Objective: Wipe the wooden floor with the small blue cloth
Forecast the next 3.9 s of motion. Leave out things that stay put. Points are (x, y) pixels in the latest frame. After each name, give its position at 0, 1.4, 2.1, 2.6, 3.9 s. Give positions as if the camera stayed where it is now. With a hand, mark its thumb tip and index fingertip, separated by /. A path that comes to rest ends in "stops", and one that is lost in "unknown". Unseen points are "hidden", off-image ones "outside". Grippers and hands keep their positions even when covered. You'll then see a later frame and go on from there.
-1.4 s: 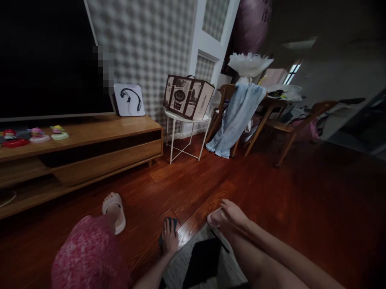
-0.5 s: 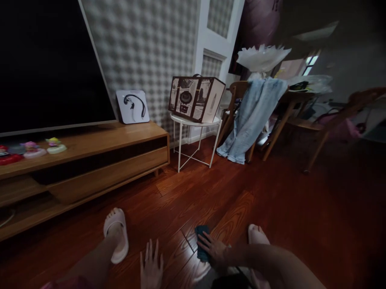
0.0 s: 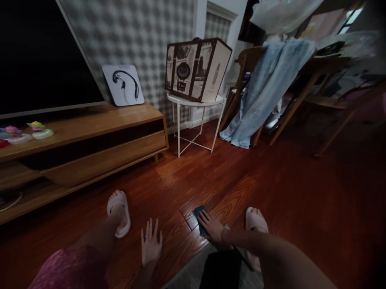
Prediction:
small blue cloth: (202, 221) (218, 194) (214, 204) (206, 213) (187, 224)
right hand: (203, 238)/(196, 218) (214, 199)/(208, 192) (213, 215)/(205, 206) (211, 220)/(201, 215) (195, 230)/(182, 228)

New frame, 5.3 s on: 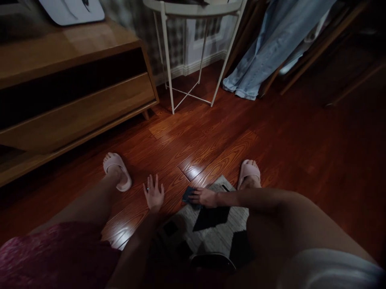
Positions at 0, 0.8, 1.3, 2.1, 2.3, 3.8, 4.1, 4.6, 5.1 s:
small blue cloth: (191, 196) (196, 178) (215, 158) (201, 172) (185, 193) (172, 180) (185, 167) (174, 191) (200, 183)
right hand: (200, 202)/(189, 201) (202, 184)/(192, 180) (214, 164)/(209, 157) (202, 180)/(195, 175) (192, 199)/(182, 200) (171, 190)/(166, 176) (183, 177)/(179, 164) (171, 202)/(169, 188) (191, 191)/(198, 180)

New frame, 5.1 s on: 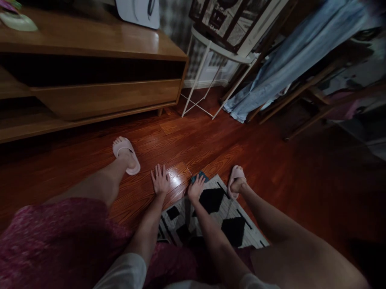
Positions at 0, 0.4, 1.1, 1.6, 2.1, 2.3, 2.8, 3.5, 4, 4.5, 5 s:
small blue cloth: (200, 179) (196, 177) (184, 181) (196, 177) (203, 172) (203, 175) (197, 170) (181, 173) (193, 172) (179, 177) (178, 177)
right hand: (191, 185)/(197, 176) (188, 180)/(197, 175) (177, 187)/(184, 175) (188, 180)/(197, 173) (195, 175)/(202, 168) (195, 178)/(203, 171) (192, 176)/(196, 166) (177, 179)/(178, 167) (184, 176)/(192, 167) (185, 180)/(184, 171) (198, 179)/(200, 171)

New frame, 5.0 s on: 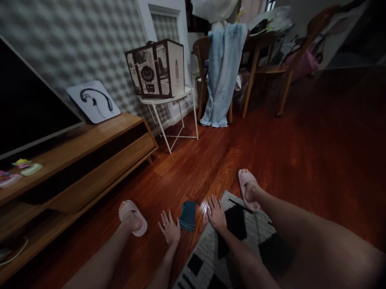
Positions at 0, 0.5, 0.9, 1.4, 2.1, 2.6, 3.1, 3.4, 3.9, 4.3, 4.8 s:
small blue cloth: (188, 216) (188, 213) (184, 208) (196, 210) (171, 209) (173, 200) (184, 208) (186, 202) (163, 206) stops
left hand: (175, 218)/(169, 210) (199, 229)/(198, 210) (188, 214)/(190, 200) (199, 219)/(201, 202) (175, 213)/(172, 200) (175, 206)/(175, 194) (189, 214)/(187, 202) (189, 208)/(190, 198) (170, 206)/(164, 199) (165, 212)/(165, 198) (161, 211)/(164, 197)

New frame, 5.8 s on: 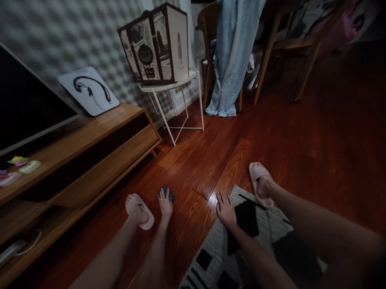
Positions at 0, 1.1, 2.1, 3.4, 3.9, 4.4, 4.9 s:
small blue cloth: (165, 195) (177, 203) (190, 200) (198, 198) (161, 195) (202, 195) (161, 190)
left hand: (172, 203)/(171, 188) (183, 210)/(179, 196) (195, 210)/(194, 195) (198, 209)/(203, 192) (166, 199)/(163, 190) (201, 204)/(207, 190) (167, 190)/(162, 184)

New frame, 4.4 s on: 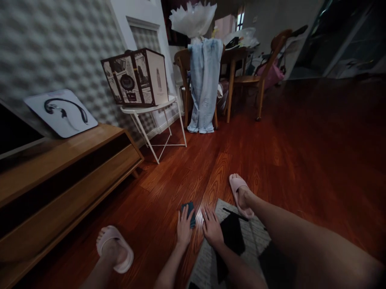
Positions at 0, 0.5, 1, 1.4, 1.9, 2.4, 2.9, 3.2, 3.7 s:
small blue cloth: (188, 215) (142, 216) (190, 193) (133, 211) (172, 189) (192, 191) (148, 212) (158, 224) (182, 231)
left hand: (187, 225)/(192, 209) (150, 214)/(143, 208) (191, 201)/(194, 189) (140, 209)/(136, 204) (179, 193)/(176, 183) (191, 200)/(196, 187) (151, 215)/(147, 205) (163, 229)/(158, 215) (192, 237)/(183, 221)

